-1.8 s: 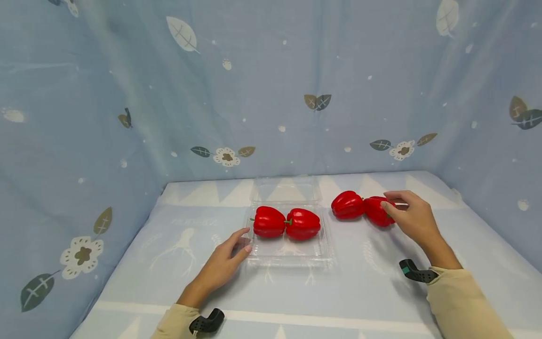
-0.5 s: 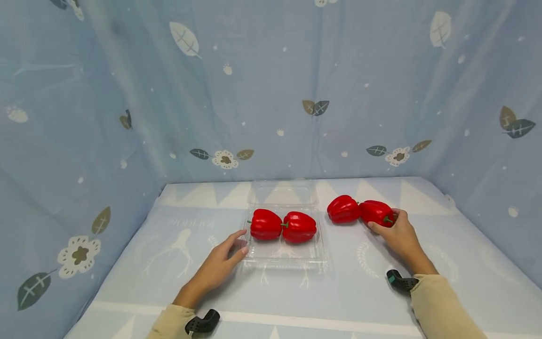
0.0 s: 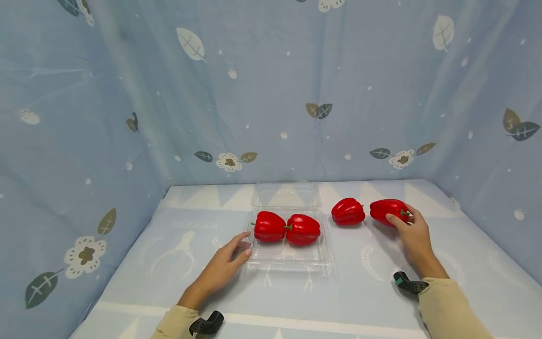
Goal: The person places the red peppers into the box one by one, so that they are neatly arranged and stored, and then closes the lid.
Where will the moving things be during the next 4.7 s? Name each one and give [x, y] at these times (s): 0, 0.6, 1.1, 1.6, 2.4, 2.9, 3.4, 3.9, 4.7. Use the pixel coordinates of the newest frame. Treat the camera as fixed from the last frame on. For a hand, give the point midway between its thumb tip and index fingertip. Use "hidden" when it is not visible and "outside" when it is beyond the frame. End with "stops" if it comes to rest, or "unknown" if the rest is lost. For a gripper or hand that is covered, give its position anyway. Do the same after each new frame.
red bell pepper: [389, 212] [390, 206] [387, 203] [381, 201] [370, 203] [355, 206] [339, 208] [329, 211] [314, 220]
right hand: [396, 208] [403, 202] [399, 196] [390, 192] [377, 195] [359, 195] [341, 198] [335, 199] [318, 212]

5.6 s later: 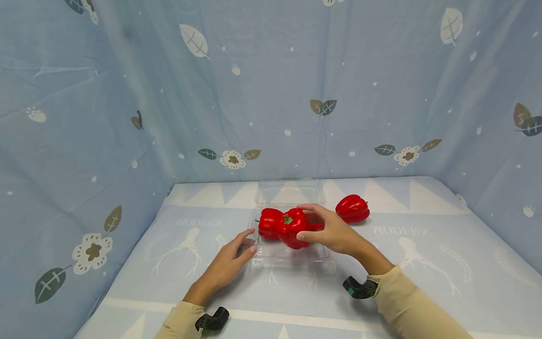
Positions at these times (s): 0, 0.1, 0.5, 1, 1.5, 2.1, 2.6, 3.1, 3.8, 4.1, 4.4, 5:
red bell pepper: [296, 229] [291, 231] [280, 234] [279, 237] [277, 237] [274, 240] [274, 242] stops
right hand: [295, 221] [291, 224] [278, 229] [276, 234] [274, 235] [271, 238] [271, 240] [269, 239] [270, 240] [273, 239] [288, 225] [348, 193]

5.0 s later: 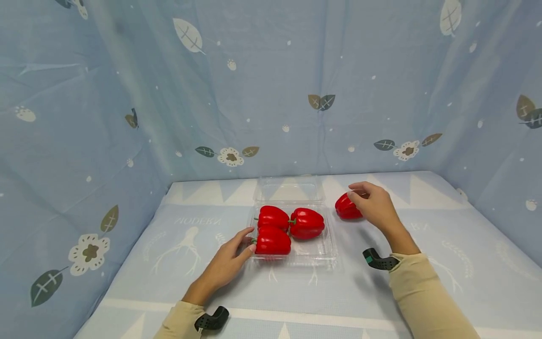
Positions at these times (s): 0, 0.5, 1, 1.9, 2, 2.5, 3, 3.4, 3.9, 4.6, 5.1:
right hand: [347, 190] [365, 195] [361, 199] [354, 200] [353, 200] [350, 200] [355, 195] [358, 194] [352, 195] [349, 192] [354, 190]

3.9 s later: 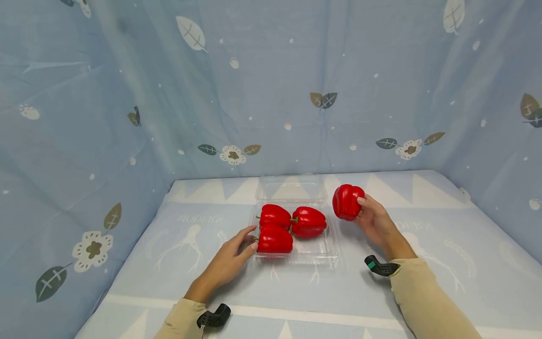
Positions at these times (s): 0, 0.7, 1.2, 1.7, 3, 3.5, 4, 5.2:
red bell pepper: [349, 202] [349, 204] [350, 205] [347, 206] [332, 211] [329, 212] [328, 214] [312, 230]
right hand: [354, 194] [352, 191] [356, 189] [354, 190] [332, 197] [327, 200] [327, 203] [307, 224]

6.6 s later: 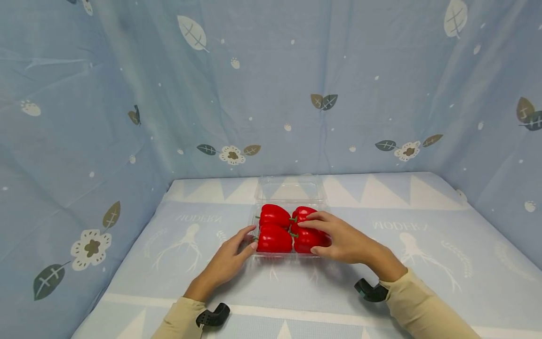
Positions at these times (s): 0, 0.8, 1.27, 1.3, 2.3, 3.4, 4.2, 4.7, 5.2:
right hand: [303, 238] [304, 237] [305, 238] [305, 238] [304, 242] [309, 230] [329, 200] [329, 193] [325, 191]

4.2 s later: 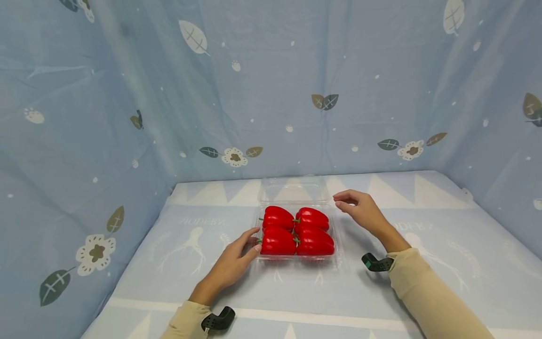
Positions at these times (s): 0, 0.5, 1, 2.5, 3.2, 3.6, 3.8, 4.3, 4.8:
right hand: [332, 201] [332, 194] [329, 191] [329, 180] [336, 177] [337, 174] [339, 173] [336, 189] [334, 205]

